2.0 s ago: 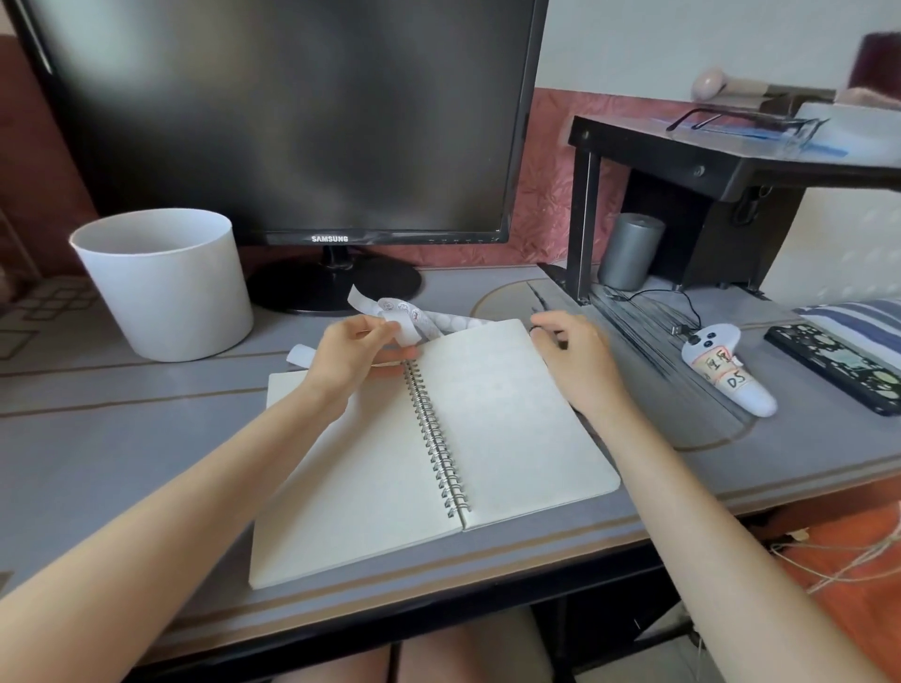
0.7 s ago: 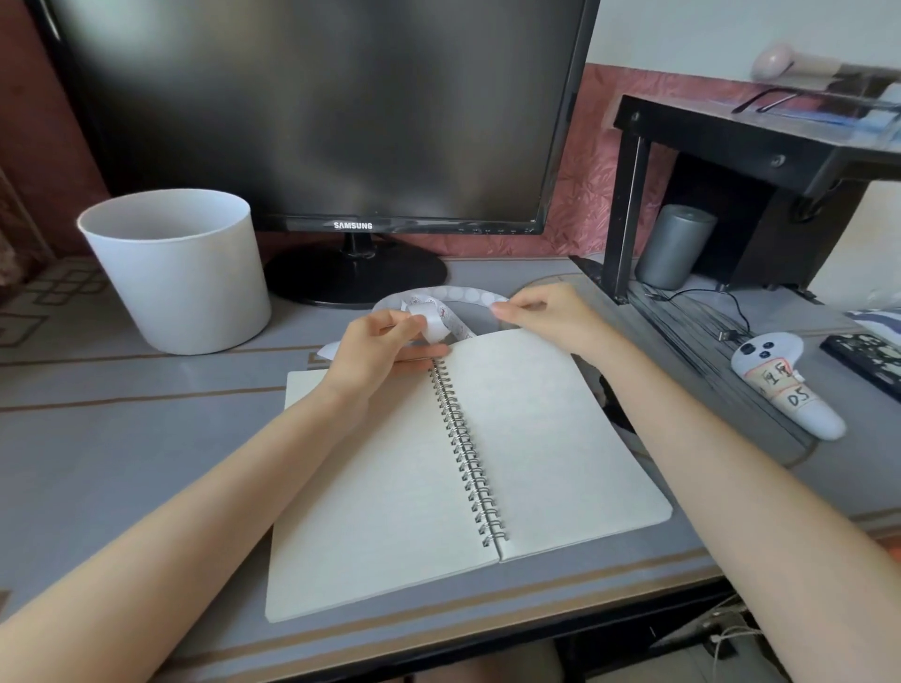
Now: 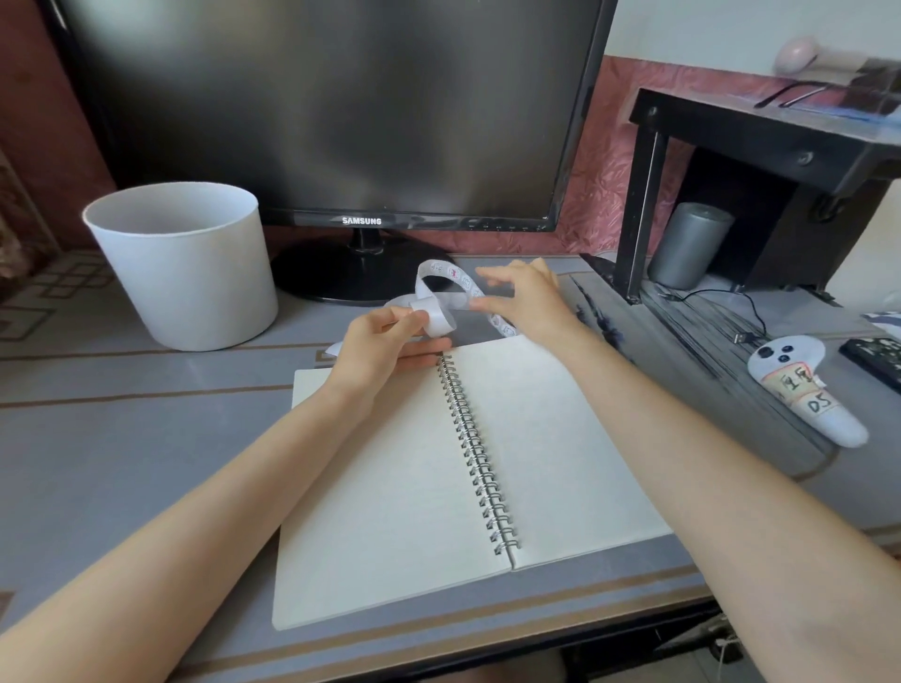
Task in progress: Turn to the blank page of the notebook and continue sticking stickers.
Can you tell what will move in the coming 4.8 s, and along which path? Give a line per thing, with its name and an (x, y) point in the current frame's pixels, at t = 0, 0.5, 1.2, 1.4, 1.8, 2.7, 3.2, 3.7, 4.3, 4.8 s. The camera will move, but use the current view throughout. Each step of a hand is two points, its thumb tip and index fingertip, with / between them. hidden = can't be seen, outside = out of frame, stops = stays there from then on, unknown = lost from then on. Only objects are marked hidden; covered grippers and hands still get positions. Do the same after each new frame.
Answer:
small round cartoon sticker: hidden hidden (446, 335) (445, 327) (446, 329) (446, 329) (467, 351) (466, 361) stops
right hand: (465, 299)/(474, 271) (517, 310)/(514, 309) (448, 331)/(458, 313) (453, 326)/(460, 313) (452, 325)/(448, 317) (450, 324)/(451, 325) (464, 347)/(466, 345) (464, 353)/(463, 353) stops

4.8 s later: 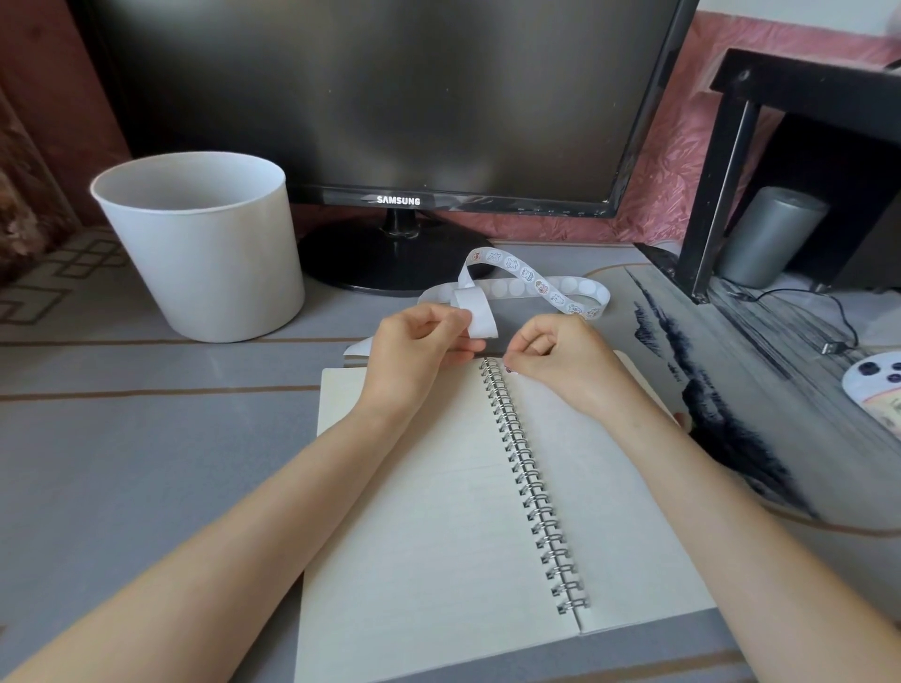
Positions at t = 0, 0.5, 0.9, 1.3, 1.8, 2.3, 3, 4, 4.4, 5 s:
small round cartoon sticker: hidden hidden hidden (486, 339) (496, 328) (495, 333) (494, 333) (523, 331) (531, 359) (531, 364)
left hand: (467, 313)/(472, 327) (466, 314)/(471, 328) (466, 313)/(471, 327) (463, 308)/(469, 325) (478, 309)/(486, 328) (486, 318)/(491, 327) (486, 321)/(488, 337) (470, 316)/(473, 328) stops
right hand: (502, 356)/(507, 356) (508, 358)/(518, 338) (501, 358)/(513, 344) (500, 311)/(498, 319) (501, 321)/(498, 314) (499, 328)/(498, 321) (497, 331)/(500, 332) (519, 324)/(523, 322) (527, 351)/(528, 349) (523, 355)/(526, 355)

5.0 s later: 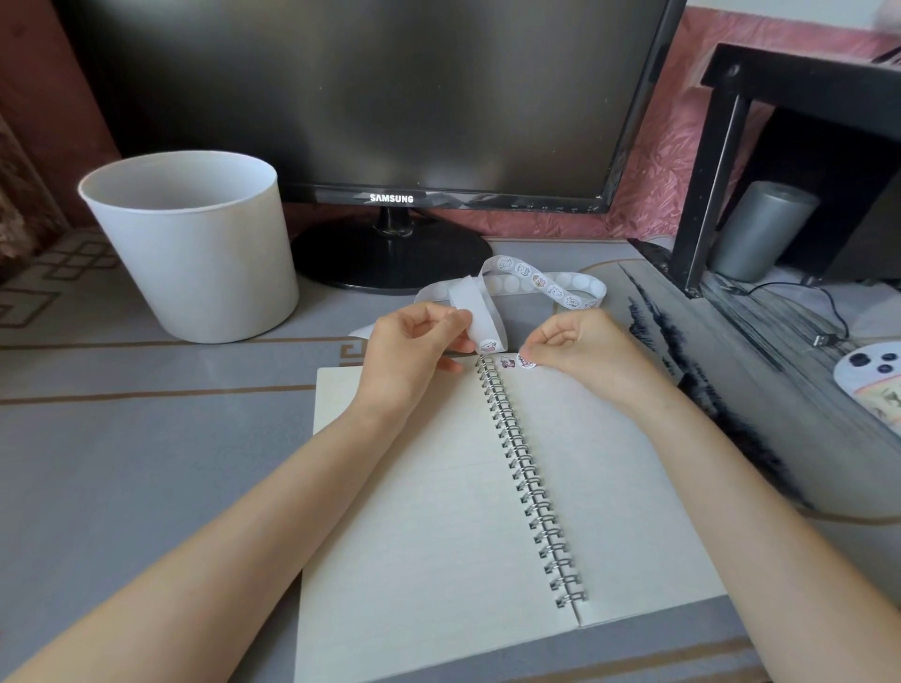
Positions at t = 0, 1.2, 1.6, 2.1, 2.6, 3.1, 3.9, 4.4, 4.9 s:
small round cartoon sticker: (487, 345) (488, 347) (489, 347) (488, 341) (492, 329) (492, 332) (510, 306) (549, 355) (546, 358)
left hand: (464, 313)/(468, 327) (464, 314)/(468, 328) (465, 314)/(469, 329) (465, 308)/(469, 322) (480, 316)/(486, 328) (484, 318)/(492, 329) (463, 310)/(474, 322) (464, 315)/(473, 330) (464, 316)/(472, 330)
right hand: (519, 351)/(521, 352) (533, 345)/(535, 339) (529, 346)/(535, 340) (493, 340)/(496, 325) (498, 323)/(495, 316) (492, 329)/(495, 318) (511, 306)/(520, 301) (545, 344)/(547, 342) (537, 348)/(543, 349)

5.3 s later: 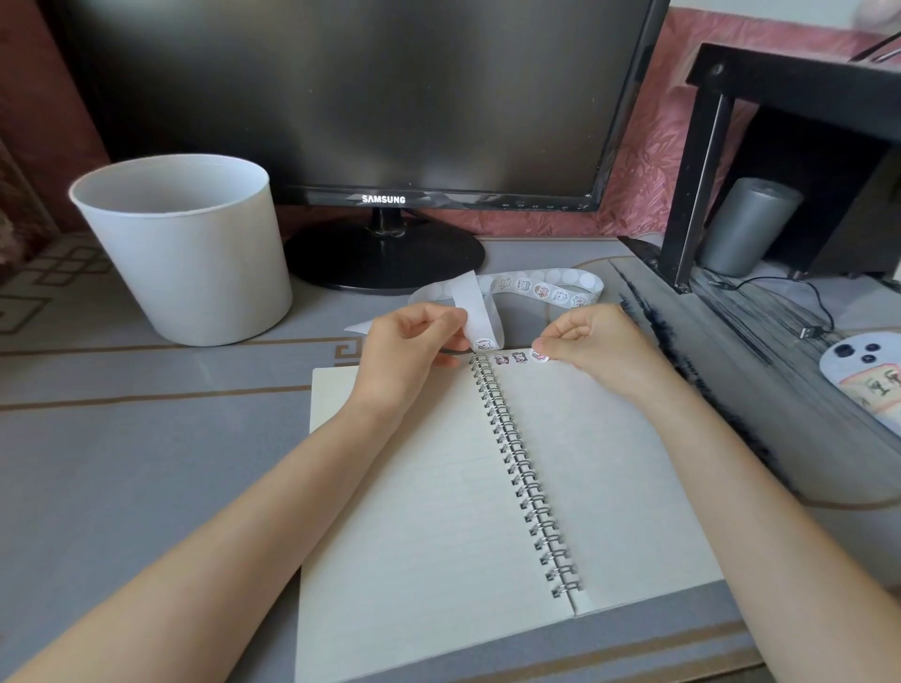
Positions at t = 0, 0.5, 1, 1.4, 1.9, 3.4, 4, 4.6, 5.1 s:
right hand: (529, 343)/(536, 347) (535, 340)/(537, 340) (529, 345)/(533, 346) (531, 344)/(536, 346) (530, 342)/(535, 344) (527, 347)/(533, 348) (528, 348)/(540, 339) (544, 332)/(539, 333) (544, 344)/(541, 339)

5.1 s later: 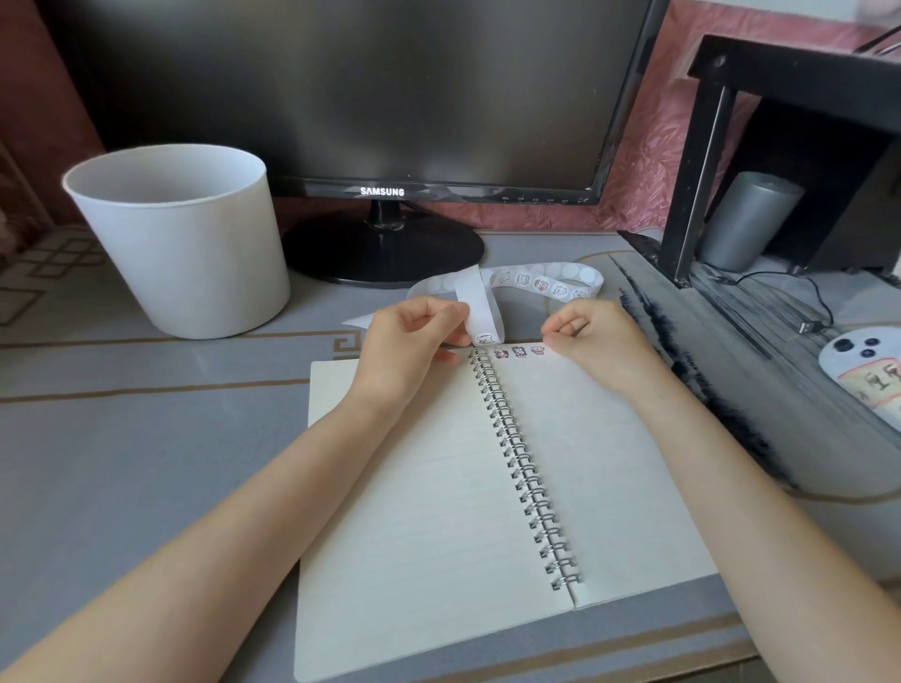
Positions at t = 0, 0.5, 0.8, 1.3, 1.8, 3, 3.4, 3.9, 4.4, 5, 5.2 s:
small round cartoon sticker: (484, 338) (484, 334) (493, 321) (488, 325) (489, 330) (556, 336) (556, 344) stops
left hand: (460, 306)/(468, 321) (459, 305)/(468, 317) (473, 303)/(485, 321) (479, 314)/(488, 322) (479, 312)/(492, 323) (460, 303)/(470, 311) (463, 307)/(473, 317) stops
right hand: (544, 338)/(540, 333) (482, 338)/(493, 320) (496, 315)/(499, 303) (491, 322)/(489, 316) (488, 327)/(494, 321) (553, 328)/(554, 329) (552, 335)/(555, 337) stops

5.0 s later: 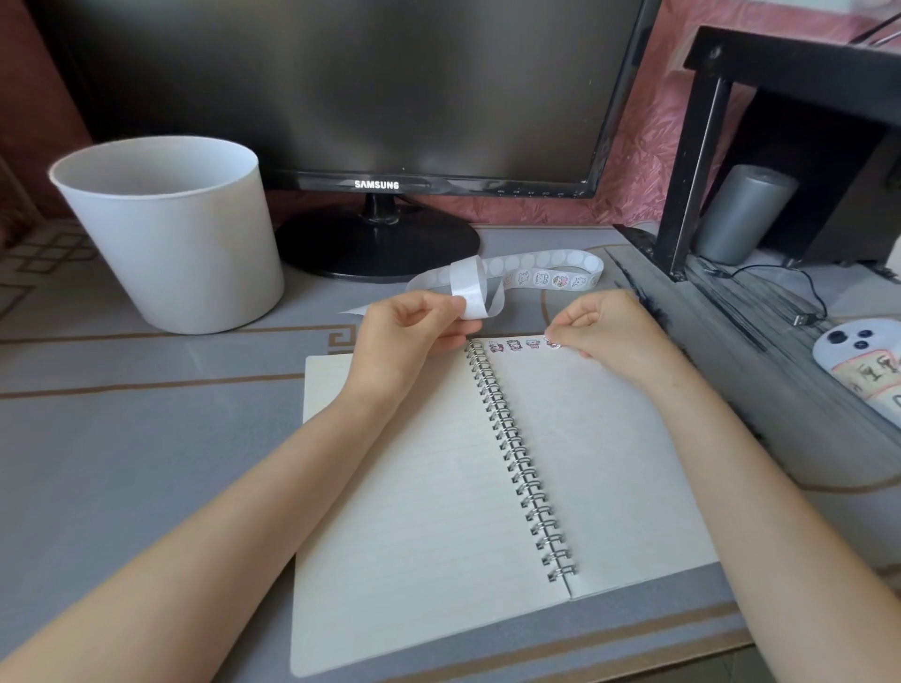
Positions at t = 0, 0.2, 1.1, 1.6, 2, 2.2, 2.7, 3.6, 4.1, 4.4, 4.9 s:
small round cartoon sticker: hidden hidden hidden hidden hidden hidden (484, 316) (483, 321) (497, 310) (560, 305) (573, 333)
right hand: (547, 335)/(548, 335) (546, 335)/(548, 336) (544, 324)/(554, 324) (555, 340)/(557, 326) (488, 323)/(491, 312) (493, 322)/(496, 315) (493, 312)/(489, 301) (485, 321)/(490, 316) (494, 309)/(500, 307) (558, 294)/(560, 298) (570, 328)/(574, 329)

